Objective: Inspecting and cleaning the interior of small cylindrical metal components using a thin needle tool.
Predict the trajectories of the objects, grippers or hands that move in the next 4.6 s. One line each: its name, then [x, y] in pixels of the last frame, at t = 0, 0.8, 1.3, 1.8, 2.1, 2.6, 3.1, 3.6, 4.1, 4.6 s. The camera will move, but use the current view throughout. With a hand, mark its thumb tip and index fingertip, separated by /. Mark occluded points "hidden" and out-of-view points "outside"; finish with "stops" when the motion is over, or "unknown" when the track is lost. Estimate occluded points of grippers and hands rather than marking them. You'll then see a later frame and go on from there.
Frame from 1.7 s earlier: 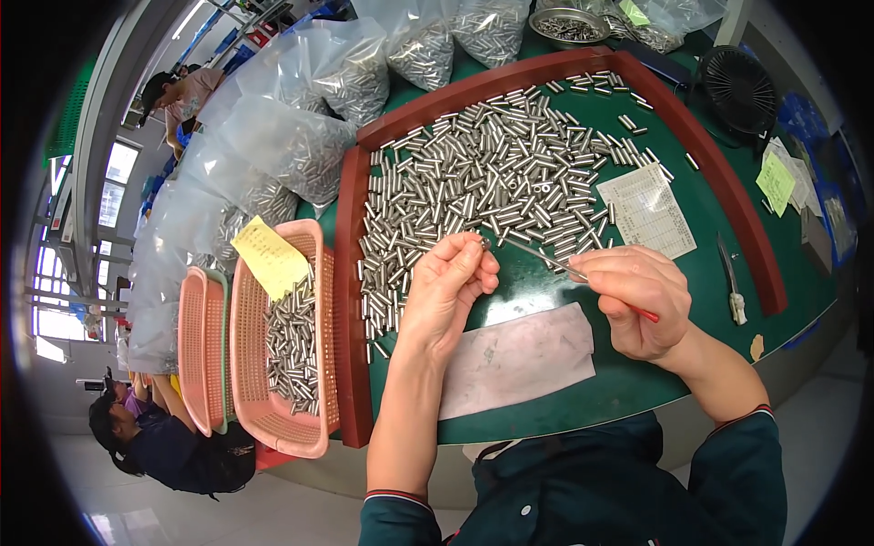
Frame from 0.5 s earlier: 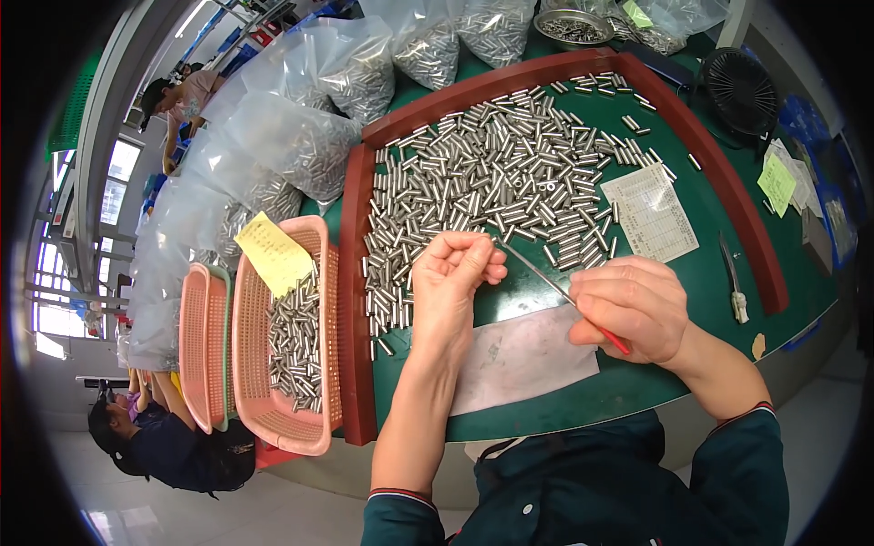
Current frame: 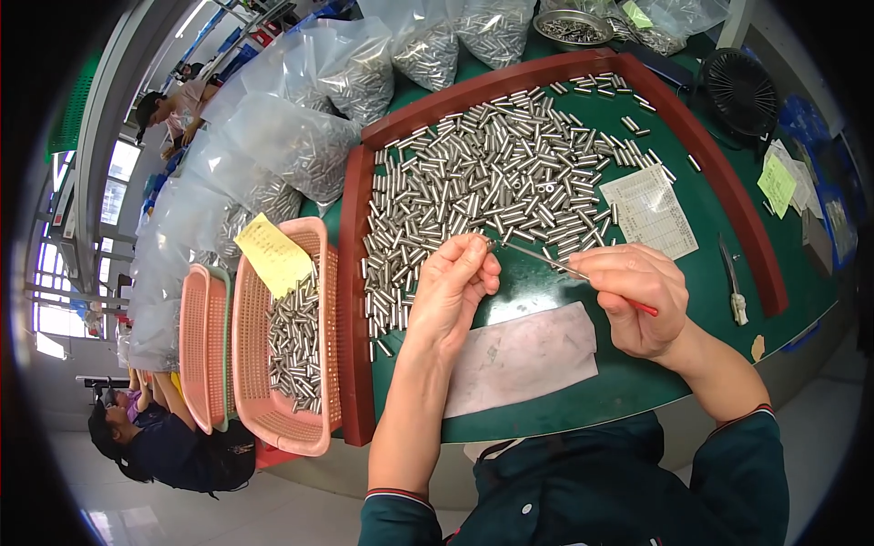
red-handled needle file: [579, 276] [580, 340] [564, 349] [568, 343] [565, 345] [563, 332] [581, 309] [565, 325] [529, 378] [509, 361]
small steel cylinder: [488, 243] [426, 253] hidden hidden hidden [405, 472] [425, 466] [424, 475] [481, 443] [479, 434]
left hand: [473, 239]/[483, 245] [433, 258]/[423, 244] [453, 375]/[445, 363] [468, 411]/[447, 404] [457, 415]/[442, 409] [391, 469]/[410, 470] [409, 465]/[427, 470] [406, 475]/[422, 469] [486, 444]/[475, 442] [488, 434]/[480, 432]
right hand: [584, 298]/[594, 278] [573, 370]/[586, 342] [546, 358]/[566, 347] [550, 347]/[567, 341] [550, 345]/[564, 337] [572, 330]/[574, 317] [598, 304]/[595, 290] [578, 322]/[580, 309] [541, 382]/[538, 366] [526, 369]/[520, 357]

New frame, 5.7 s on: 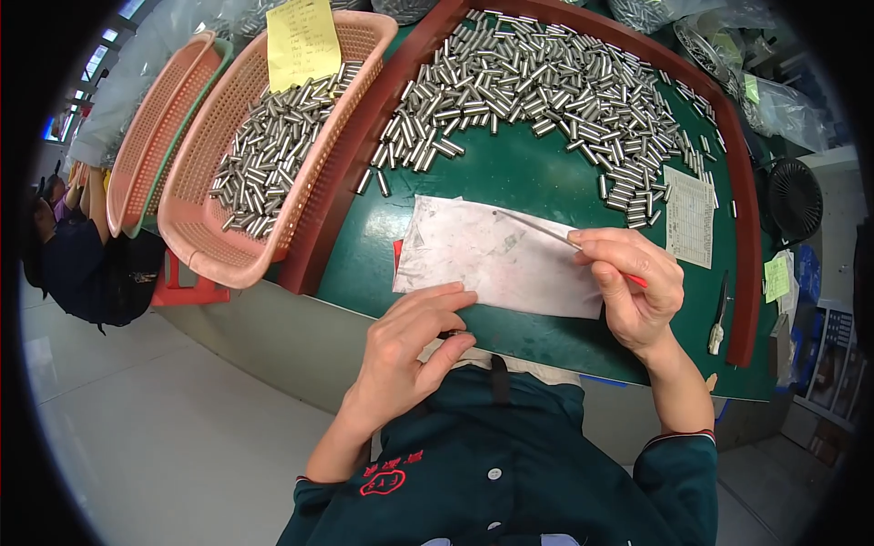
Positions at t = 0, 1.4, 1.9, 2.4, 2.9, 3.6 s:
red-handled needle file: [574, 246] [615, 255] [616, 249] [609, 256] [608, 264] [608, 263]
small steel cylinder: [449, 333] [328, 337] [340, 327] [432, 237] [480, 187] [251, 161]
left hand: [464, 339]/[454, 330] [322, 337]/[317, 312] [345, 336]/[330, 322] [407, 239]/[429, 209] [457, 181]/[466, 167] [259, 166]/[248, 142]
right hand: [580, 260]/[584, 247] [644, 255]/[631, 249] [645, 249]/[631, 245] [617, 247]/[615, 254] [599, 258]/[613, 266] [605, 254]/[617, 265]

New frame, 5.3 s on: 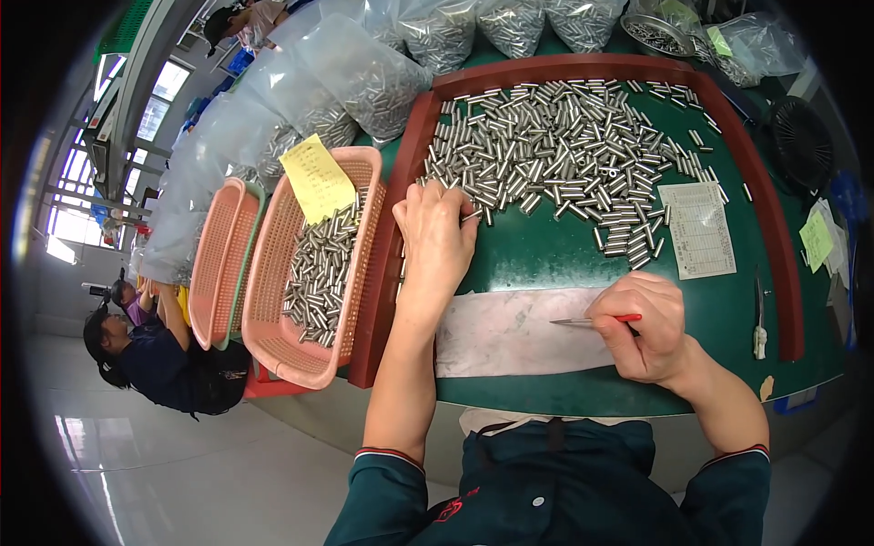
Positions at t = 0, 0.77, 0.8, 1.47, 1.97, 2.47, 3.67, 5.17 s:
red-handled needle file: [595, 321] [629, 282] [628, 282] [611, 274] [618, 288] [619, 279] [608, 302] [619, 268]
small steel cylinder: [471, 216] [551, 240] [550, 240] [550, 241] [546, 231] [551, 237] [544, 227] [558, 234]
left hand: [464, 223]/[462, 211] [542, 245]/[545, 245] [542, 246]/[545, 246] [545, 250]/[543, 246] [539, 237]/[538, 235] [543, 240]/[541, 238] [530, 231]/[529, 229] [558, 245]/[549, 235]
right hand: [583, 319]/[601, 320] [622, 316]/[633, 289] [620, 316]/[631, 289] [596, 298]/[608, 280] [601, 320]/[621, 298] [606, 300]/[622, 287] [596, 343]/[619, 317] [609, 302]/[623, 285]

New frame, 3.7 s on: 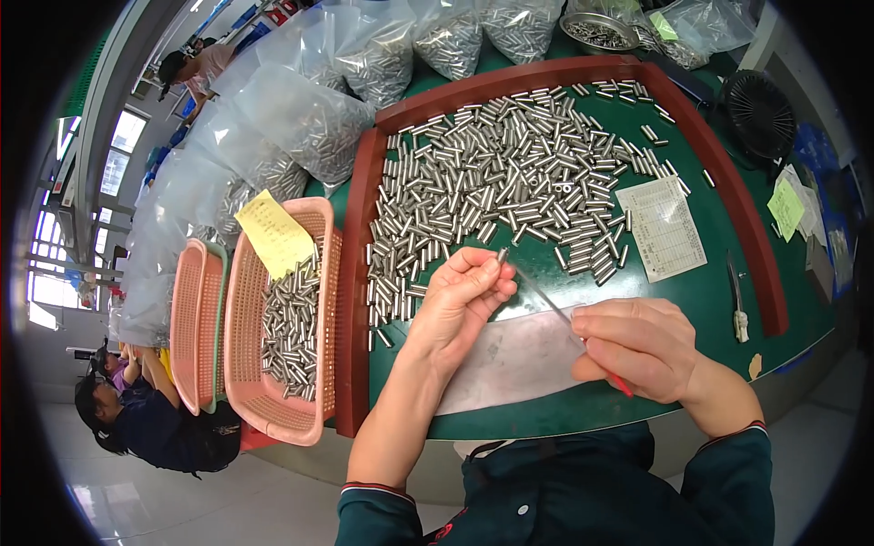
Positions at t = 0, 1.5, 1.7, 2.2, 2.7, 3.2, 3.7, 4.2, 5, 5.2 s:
red-handled needle file: [574, 328] [581, 291] [552, 287] [610, 285] [623, 273] [610, 273] [608, 298] [584, 307] [575, 313] [593, 298]
small steel cylinder: [501, 255] [517, 260] [497, 251] [532, 258] [539, 263] [523, 254] [510, 255] [512, 268] [510, 270] [513, 260]
left hand: [488, 262]/[487, 260] [518, 271]/[508, 262] [495, 264]/[487, 251] [529, 275]/[528, 263] [540, 282]/[533, 267] [525, 271]/[522, 260] [514, 267]/[499, 256] [516, 278]/[505, 268] [510, 277]/[500, 270] [508, 270]/[506, 260]
right hand: [568, 368]/[586, 342] [575, 325]/[587, 309] [571, 319]/[567, 309] [642, 327]/[635, 286] [667, 302]/[651, 267] [645, 301]/[627, 269] [639, 334]/[635, 298] [587, 323]/[594, 311] [575, 332]/[582, 324] [595, 315]/[601, 310]

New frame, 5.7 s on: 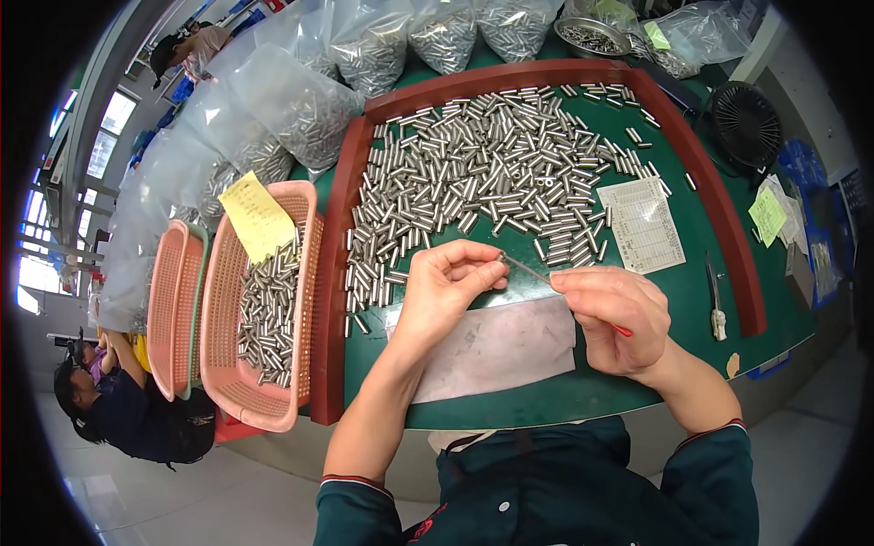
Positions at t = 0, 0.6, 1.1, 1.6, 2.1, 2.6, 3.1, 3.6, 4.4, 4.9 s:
red-handled needle file: [564, 289] [574, 289] [581, 263] [593, 233] [577, 251] [603, 224] [579, 239] [581, 235] [591, 229] [588, 222]
small steel cylinder: [500, 258] [488, 246] [494, 253] [493, 252] [493, 256] [491, 254] [493, 255] [493, 255] [352, 434] [373, 429]
left hand: [494, 265]/[496, 257] [481, 252]/[480, 246] [485, 258]/[487, 250] [484, 257]/[486, 252] [487, 260]/[487, 254] [485, 259]/[487, 251] [485, 259]/[488, 251] [486, 258]/[489, 252] [336, 439]/[348, 429] [361, 437]/[369, 429]
right hand: [561, 303]/[571, 296] [570, 308]/[580, 297] [594, 263]/[595, 253] [624, 226]/[617, 221] [601, 244]/[594, 239] [631, 222]/[621, 215] [609, 229]/[599, 225] [616, 218]/[606, 217] [637, 220]/[616, 210] [632, 215]/[608, 206]

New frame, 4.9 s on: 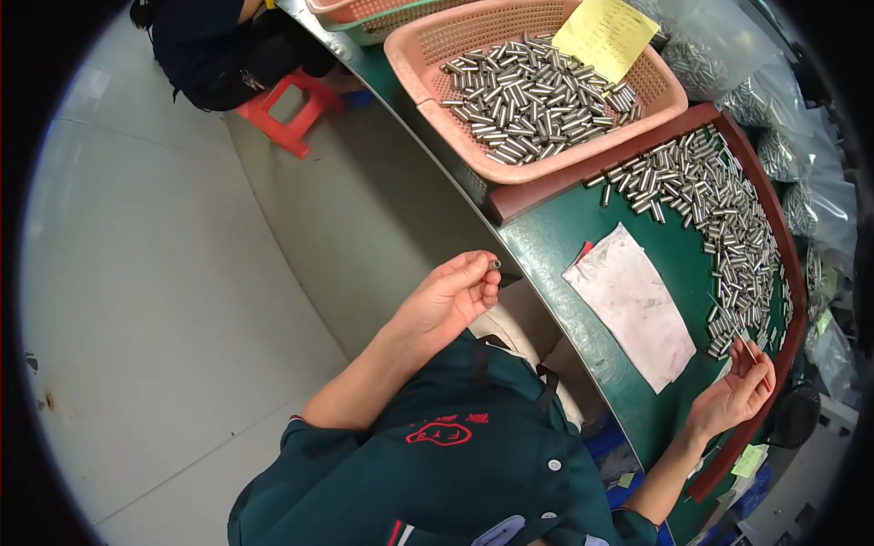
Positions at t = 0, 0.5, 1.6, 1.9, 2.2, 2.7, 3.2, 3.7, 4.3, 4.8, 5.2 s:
red-handled needle file: [744, 345] [745, 342] [732, 341] [737, 361] [718, 356] stops
small steel cylinder: [496, 265] [495, 265] [521, 330] [603, 310] hidden hidden hidden hidden hidden [642, 313] hidden
left hand: [476, 259]/[489, 260] [477, 261]/[488, 267] [515, 319]/[518, 315] [592, 318]/[601, 304] [615, 316]/[616, 310] [616, 300]/[613, 297] [603, 306]/[605, 304] [617, 311]/[620, 308] [626, 323]/[631, 312] [630, 318]/[629, 312] [628, 292]/[641, 291]
right hand: [761, 373]/[758, 354] [762, 372]/[760, 353] [755, 368]/[752, 352] [746, 363]/[746, 355] [722, 362]/[724, 359] [723, 357]/[726, 353] [719, 354]/[726, 355] [719, 360]/[727, 360] [732, 369]/[731, 361] stops

